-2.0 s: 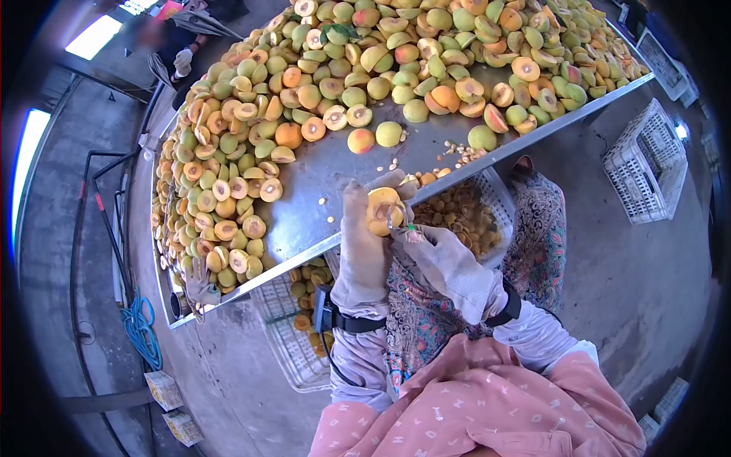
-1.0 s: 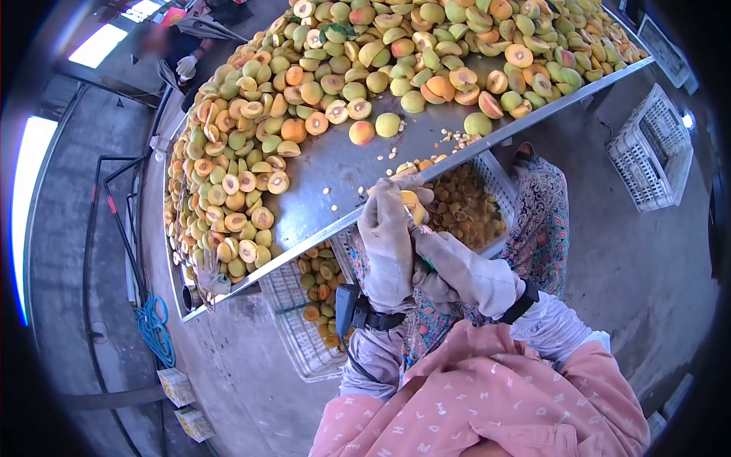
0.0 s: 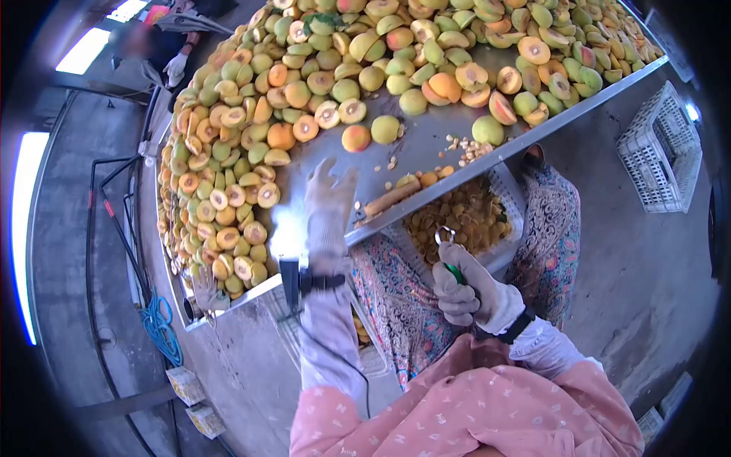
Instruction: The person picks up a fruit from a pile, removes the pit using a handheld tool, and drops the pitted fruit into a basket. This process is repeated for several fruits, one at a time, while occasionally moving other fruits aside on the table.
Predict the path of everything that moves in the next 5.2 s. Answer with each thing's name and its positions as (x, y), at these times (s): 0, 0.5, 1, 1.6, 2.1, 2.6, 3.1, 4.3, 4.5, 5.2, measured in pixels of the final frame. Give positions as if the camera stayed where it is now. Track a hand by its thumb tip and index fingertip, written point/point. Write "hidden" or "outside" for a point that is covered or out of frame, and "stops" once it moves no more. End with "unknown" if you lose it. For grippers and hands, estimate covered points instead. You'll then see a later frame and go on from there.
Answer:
green-handled pitting tool: (450, 258) (419, 227) (422, 258) (452, 290) (462, 258) (444, 211) (438, 257) (450, 283) (429, 275) (415, 239)
red-blushed peach half: (356, 137) (379, 181) (414, 252) (446, 253) hidden hidden hidden hidden hidden hidden
yellow-green peach half: (385, 129) (385, 129) (385, 129) (385, 129) (385, 129) (413, 161) (436, 248) (302, 308) hidden hidden
yellow peach half: (255, 233) (255, 233) (255, 233) (255, 233) (255, 233) (255, 233) (255, 233) (255, 233) (255, 233) (320, 241)
left hand: (350, 172)/(327, 162) (350, 170)/(384, 159) (373, 234)/(415, 215) (428, 227)/(462, 228) (376, 172)/(355, 157) (406, 147)/(420, 141) (399, 224)/(437, 211) (279, 288)/(287, 285) (248, 246)/(231, 241) (303, 239)/(317, 222)
right hand: (444, 251)/(459, 286) (422, 240)/(424, 273) (417, 266)/(419, 275) (446, 269)/(467, 315) (454, 251)/(466, 281) (446, 213)/(447, 250) (430, 266)/(425, 274) (442, 267)/(455, 305) (423, 259)/(430, 292) (426, 258)/(440, 249)

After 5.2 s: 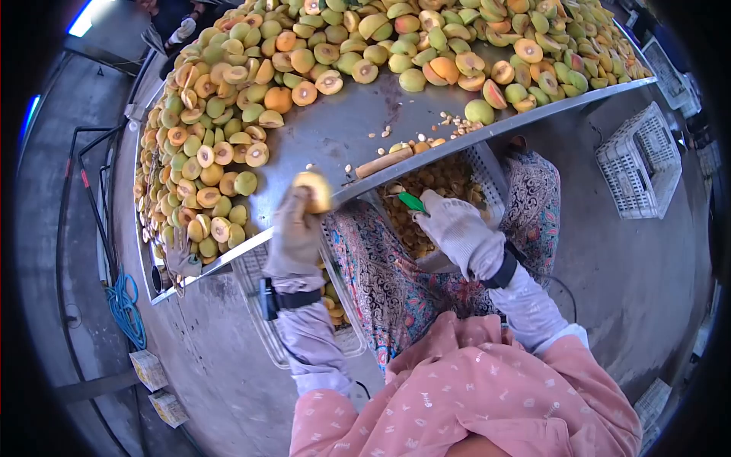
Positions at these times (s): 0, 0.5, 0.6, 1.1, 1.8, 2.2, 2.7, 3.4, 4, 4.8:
green-handled pitting tool: (408, 199) (436, 205) (429, 216) (425, 219) (433, 219) (440, 214) (435, 231) (428, 222) stops
yellow peach half: (312, 192) (381, 186) (402, 193) (414, 204) (428, 200) (435, 194) (434, 202) (429, 204) (407, 206) hidden
left hand: (296, 187)/(311, 173) (371, 183)/(373, 165) (412, 186)/(407, 164) (385, 177)/(417, 169) (403, 171)/(430, 171) (421, 167)/(446, 168) (413, 171)/(437, 173) (412, 176)/(440, 184) (390, 183)/(415, 184) (273, 151)/(251, 148)
right hand: (418, 217)/(431, 211) (438, 227)/(434, 233) (429, 234)/(424, 233) (422, 234)/(433, 223) (425, 228)/(417, 244) (434, 216)/(425, 238) (435, 231)/(442, 269) (436, 226)/(445, 264) (438, 228)/(440, 264) (434, 241)/(431, 233)

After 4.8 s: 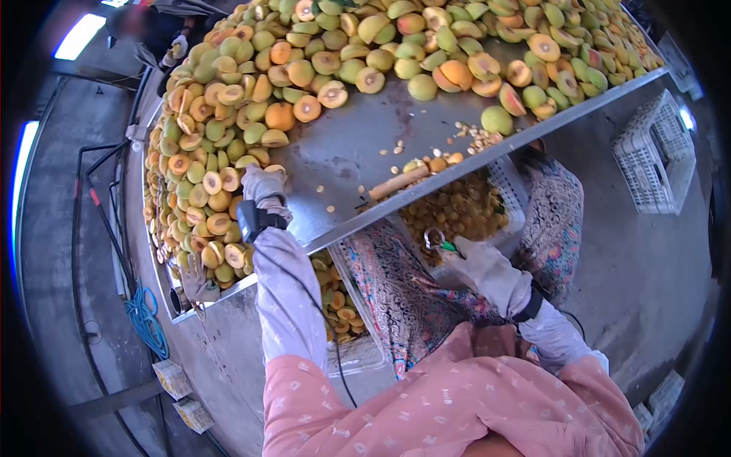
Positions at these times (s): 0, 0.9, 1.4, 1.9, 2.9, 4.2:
green-handled pitting tool: (443, 244) (446, 255) (438, 261) (431, 266) (436, 247) (417, 240)
pale yellow peach half: (274, 174) (437, 271) (431, 282) (430, 285) (312, 290) hidden
green peach half: hidden (280, 198) (280, 198) (280, 198) (280, 198) (407, 240)
left hand: (280, 172)/(257, 170) (365, 216)/(432, 206) (390, 212)/(434, 213) (391, 228)/(429, 219) (287, 266)/(295, 263) (363, 221)/(399, 198)
right hand: (453, 266)/(450, 257) (447, 271)/(462, 256) (441, 275)/(446, 259) (426, 280)/(428, 286) (437, 251)/(439, 270) (413, 255)/(411, 246)

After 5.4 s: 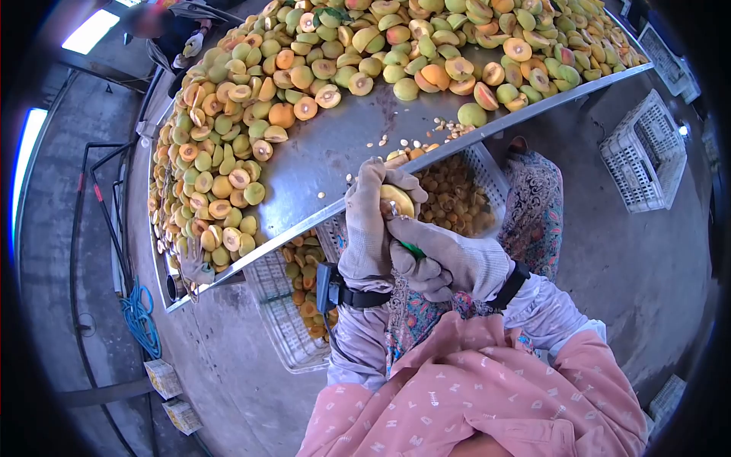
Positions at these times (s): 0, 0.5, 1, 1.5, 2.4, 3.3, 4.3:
green-handled pitting tool: (403, 234) (411, 257) (410, 207) (420, 190) (408, 205) (406, 210) (408, 225)
green peach half: (395, 203) (363, 229) hidden hidden hidden hidden hidden
orange peach half: (305, 107) (305, 107) (305, 107) (315, 116) (390, 189) (400, 191) (406, 205)
left hand: (370, 163)/(402, 164) (339, 203)/(369, 205) (305, 147)/(305, 143) (320, 117)/(302, 111) (352, 170)/(390, 158) (373, 170)/(401, 161) (377, 172)/(412, 174)
right hand: (399, 221)/(410, 262) (406, 239)/(424, 283) (414, 219)/(421, 229) (425, 201)/(432, 192) (402, 217)/(404, 215) (396, 217)/(393, 222) (397, 233)/(396, 242)

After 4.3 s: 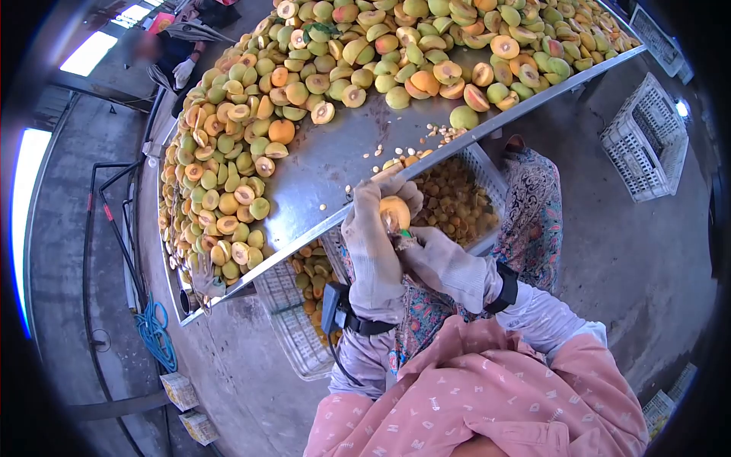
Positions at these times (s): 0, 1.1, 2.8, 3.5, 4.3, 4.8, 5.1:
green-handled pitting tool: (402, 232) (428, 199) (405, 234) (418, 181) (414, 165) (419, 206) (414, 208)
orange peach half: (394, 214) (380, 198) (362, 223) hidden hidden hidden hidden
pale yellow peach half: (323, 113) (323, 113) (323, 113) (339, 110) (393, 172) (400, 186) (398, 188)
left hand: (363, 185)/(399, 183) (350, 165)/(379, 164) (339, 203)/(365, 200) (342, 106)/(329, 110) (381, 172)/(383, 156) (376, 174)/(391, 162) (369, 177)/(388, 168)
right hand: (391, 241)/(391, 249) (413, 205)/(416, 213) (411, 222)/(431, 262) (419, 180)/(422, 214) (395, 183)/(397, 160) (407, 219)/(416, 215) (401, 220)/(407, 206)

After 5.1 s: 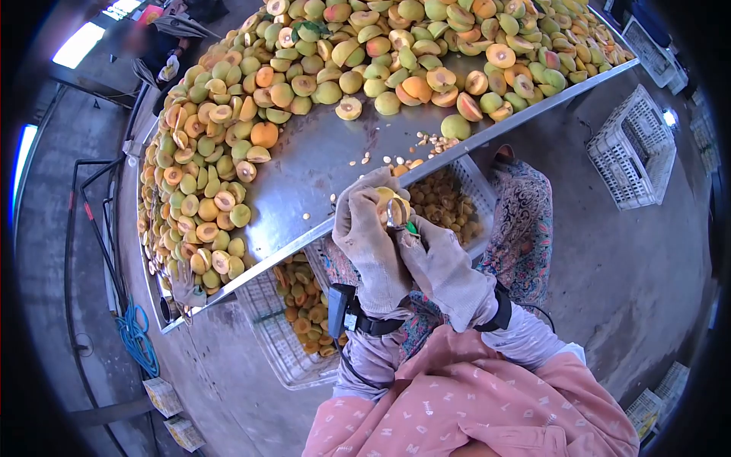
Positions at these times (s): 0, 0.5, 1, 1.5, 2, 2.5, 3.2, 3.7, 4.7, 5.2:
green-handled pitting tool: (407, 225) (398, 227) (403, 230) (405, 248) (390, 257) (421, 212) (392, 208) (391, 221) (413, 260) (422, 266)
pale yellow peach half: (392, 206) (386, 208) (397, 205) (401, 218) hidden hidden hidden hidden hidden hidden
yellow-green peach half: (348, 109) (348, 109) (348, 109) (348, 109) (348, 109) (356, 106) (374, 188) (378, 199) (409, 219) (307, 283)
left hand: (361, 192)/(381, 183) (358, 190)/(378, 190) (372, 181)/(402, 182) (372, 187)/(412, 198) (344, 235)/(335, 212) (365, 109)/(344, 101) (337, 165)/(376, 162) (349, 174)/(381, 174) (393, 183)/(419, 201) (291, 265)/(304, 270)
right hand: (394, 238)/(399, 222) (386, 237)/(388, 240) (392, 243)/(396, 271) (396, 243)/(408, 283) (382, 250)/(393, 278) (421, 217)/(415, 231) (387, 223)/(388, 214) (384, 232)/(376, 236) (407, 239)/(421, 290) (416, 251)/(430, 296)

